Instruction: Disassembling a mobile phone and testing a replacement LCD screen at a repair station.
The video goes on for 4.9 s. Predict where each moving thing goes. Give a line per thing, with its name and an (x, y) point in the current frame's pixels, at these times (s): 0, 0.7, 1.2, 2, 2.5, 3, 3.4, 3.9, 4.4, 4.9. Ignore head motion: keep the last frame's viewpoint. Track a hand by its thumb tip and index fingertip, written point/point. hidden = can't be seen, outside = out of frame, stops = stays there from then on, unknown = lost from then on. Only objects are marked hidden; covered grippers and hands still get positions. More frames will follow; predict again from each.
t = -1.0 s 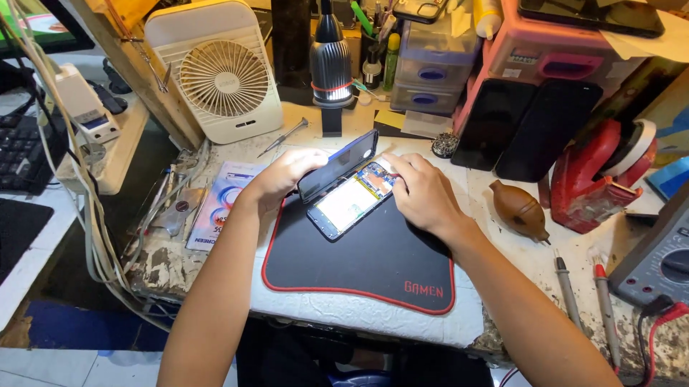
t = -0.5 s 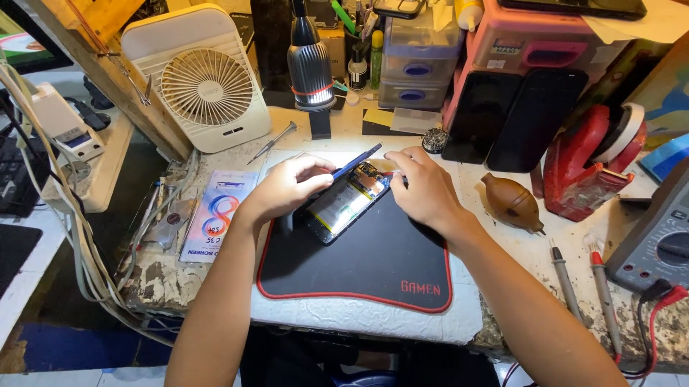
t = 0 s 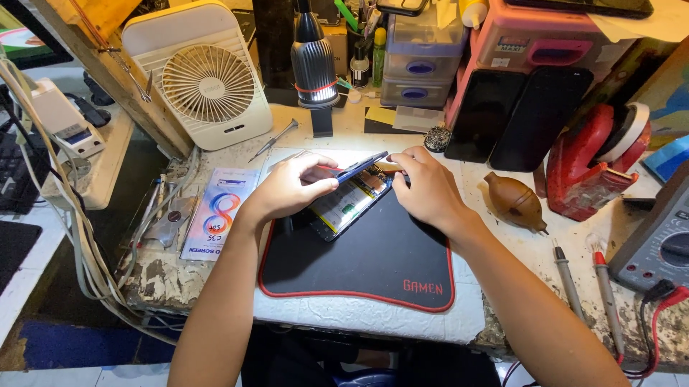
blue phone back housing: (351, 172) (354, 190) (352, 197) (346, 206) (339, 208) (334, 205) (333, 195) (342, 156) (336, 164) (331, 167)
left hand: (336, 183)/(338, 168) (349, 214)/(348, 173) (343, 200)/(344, 158) (329, 180)/(337, 159) (328, 177)/(336, 166) (332, 178)/(339, 180) (335, 171)/(341, 174) (314, 142)/(328, 136) (302, 131)/(319, 131) (290, 132)/(306, 129)
right hand: (400, 175)/(389, 161) (401, 174)/(390, 161) (389, 198)/(376, 160) (371, 218)/(345, 171) (361, 212)/(329, 203) (359, 211)/(330, 206) (360, 199)/(336, 184) (340, 204)/(346, 172) (344, 208)/(348, 188) (345, 211)/(346, 182)

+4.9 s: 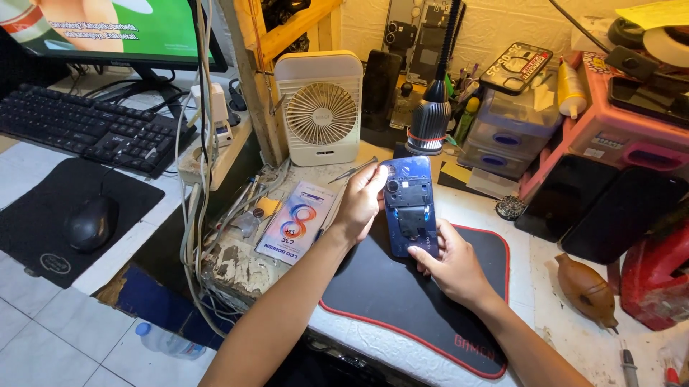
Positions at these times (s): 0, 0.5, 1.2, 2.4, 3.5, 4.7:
blue phone back housing: (410, 206) (410, 206) (416, 203) (426, 200) (418, 197) (430, 224)
left hand: (382, 167)/(396, 168) (382, 166)/(394, 170) (384, 165)/(398, 158) (387, 163)/(399, 165) (389, 169)/(402, 171) (414, 196)/(425, 198)
right hand: (413, 250)/(419, 224) (413, 251)/(418, 224) (431, 236)/(432, 220) (422, 238)/(420, 259) (448, 222)/(454, 266) (447, 233)/(459, 264)

